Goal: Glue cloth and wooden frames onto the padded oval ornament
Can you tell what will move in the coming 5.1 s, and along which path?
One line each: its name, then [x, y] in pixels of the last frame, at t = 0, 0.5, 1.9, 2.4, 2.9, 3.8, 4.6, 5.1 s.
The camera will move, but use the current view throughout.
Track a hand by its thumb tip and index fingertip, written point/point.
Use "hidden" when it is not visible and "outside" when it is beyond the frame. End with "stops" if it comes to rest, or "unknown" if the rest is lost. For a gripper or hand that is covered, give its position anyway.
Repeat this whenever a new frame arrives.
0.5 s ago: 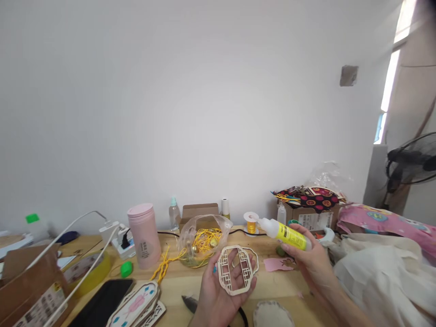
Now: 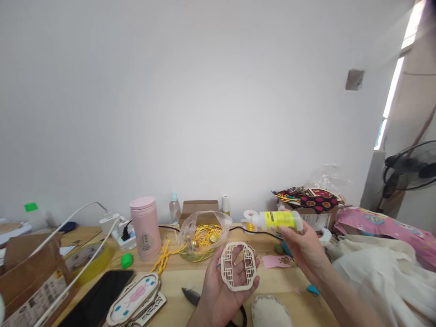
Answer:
glue bottle with yellow label: [279, 221] [277, 227] [249, 207] [257, 203] [251, 205] [246, 209] [246, 208] [243, 211]
left hand: [227, 247]/[241, 248] [221, 244]/[241, 244] [228, 246]/[246, 248] [227, 249]/[245, 248] [219, 247]/[240, 245] stops
right hand: [281, 224]/[284, 213] [278, 227]/[273, 225] [244, 206]/[246, 202] [251, 201]/[251, 199] [242, 209]/[245, 202] [236, 214]/[240, 208] [236, 213]/[240, 206] [231, 217]/[237, 211]

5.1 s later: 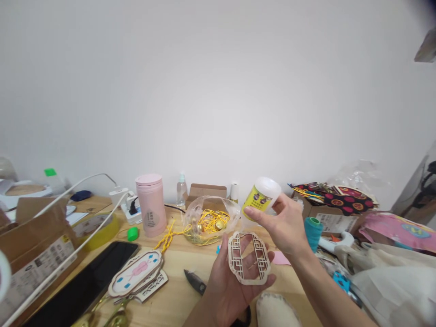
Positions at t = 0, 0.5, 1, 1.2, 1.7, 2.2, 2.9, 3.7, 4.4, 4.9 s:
left hand: [226, 234]/[252, 236] [228, 235]/[253, 236] [227, 232]/[252, 232] [226, 232]/[250, 233] [228, 234]/[248, 233] [225, 235]/[248, 232] [224, 233]/[247, 231] [221, 232]/[244, 230] stops

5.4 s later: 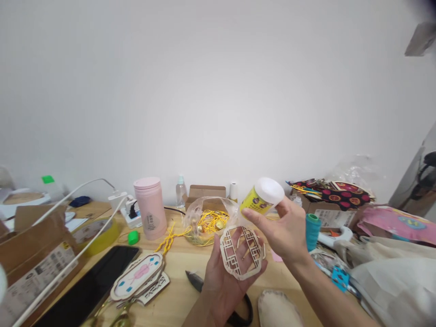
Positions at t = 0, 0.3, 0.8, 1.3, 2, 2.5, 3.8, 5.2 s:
glue bottle with yellow label: [259, 202] [254, 207] [256, 205] [257, 204] [251, 209] [246, 214] [243, 223] [242, 229]
right hand: [244, 207]/[253, 203] [237, 216]/[248, 212] [239, 214]/[248, 209] [239, 213]/[247, 208] [233, 219]/[241, 213] [229, 226]/[239, 218] [228, 242]/[235, 225] [232, 257]/[230, 226]

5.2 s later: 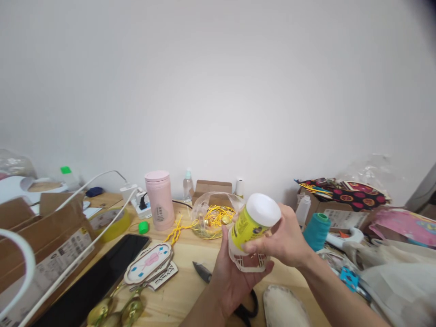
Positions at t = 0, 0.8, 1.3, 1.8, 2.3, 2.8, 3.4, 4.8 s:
glue bottle with yellow label: [252, 223] [307, 204] [300, 207] [303, 204] [302, 206] [300, 208] [305, 209] [301, 218]
right hand: [242, 250]/[240, 220] [292, 215]/[295, 205] [283, 221]/[287, 205] [286, 217]/[288, 203] [286, 220]/[288, 204] [287, 221]/[287, 200] [291, 225]/[289, 206] [290, 240]/[286, 213]

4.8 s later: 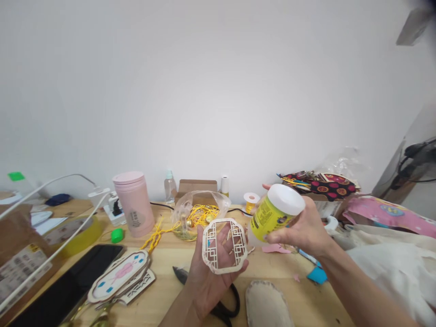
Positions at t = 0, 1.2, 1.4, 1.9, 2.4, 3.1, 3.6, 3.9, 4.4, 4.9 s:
glue bottle with yellow label: [275, 214] [266, 219] [268, 214] [262, 225] [263, 224] [259, 230] [255, 233] [262, 224] [251, 238] [253, 235]
left hand: [205, 224]/[231, 221] [202, 224]/[228, 213] [203, 224]/[227, 214] [201, 223]/[226, 215] [201, 224]/[224, 215] [202, 224]/[224, 216] [202, 224]/[224, 215] [200, 224]/[222, 215] [204, 225]/[224, 215] [206, 225]/[227, 216]
right hand: [264, 237]/[261, 210] [259, 245]/[252, 215] [257, 239]/[255, 221] [254, 255]/[250, 217] [252, 257]/[247, 221] [245, 262]/[244, 208] [243, 264]/[242, 210] [252, 254]/[248, 209] [240, 277]/[238, 213] [240, 276]/[239, 211]

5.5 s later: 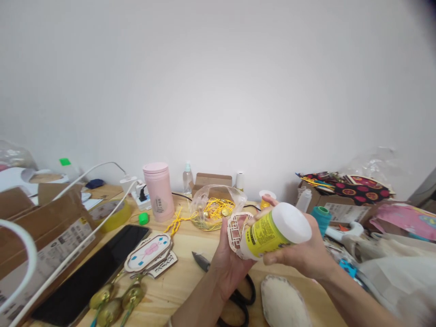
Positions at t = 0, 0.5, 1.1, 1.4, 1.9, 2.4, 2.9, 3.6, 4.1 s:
glue bottle with yellow label: [274, 232] [278, 231] [278, 231] [278, 231] [280, 224] [291, 205] [295, 198] [318, 181] [283, 213]
wooden lattice frame: [243, 235] [246, 237] [250, 240] [250, 240] [257, 244] [262, 250] [259, 248] [250, 238] [238, 231]
left hand: [227, 216]/[250, 211] [227, 218]/[249, 212] [231, 219]/[255, 218] [233, 220]/[258, 217] [235, 222]/[263, 222] [238, 224]/[262, 225] [236, 224]/[259, 223] [226, 217]/[248, 212] [220, 215]/[240, 207]
right hand: [262, 261]/[259, 208] [264, 262]/[263, 221] [263, 260]/[263, 223] [262, 262]/[262, 226] [264, 250]/[266, 213] [273, 218]/[274, 202] [277, 211]/[281, 199] [301, 188]/[300, 180] [283, 209]/[281, 211]

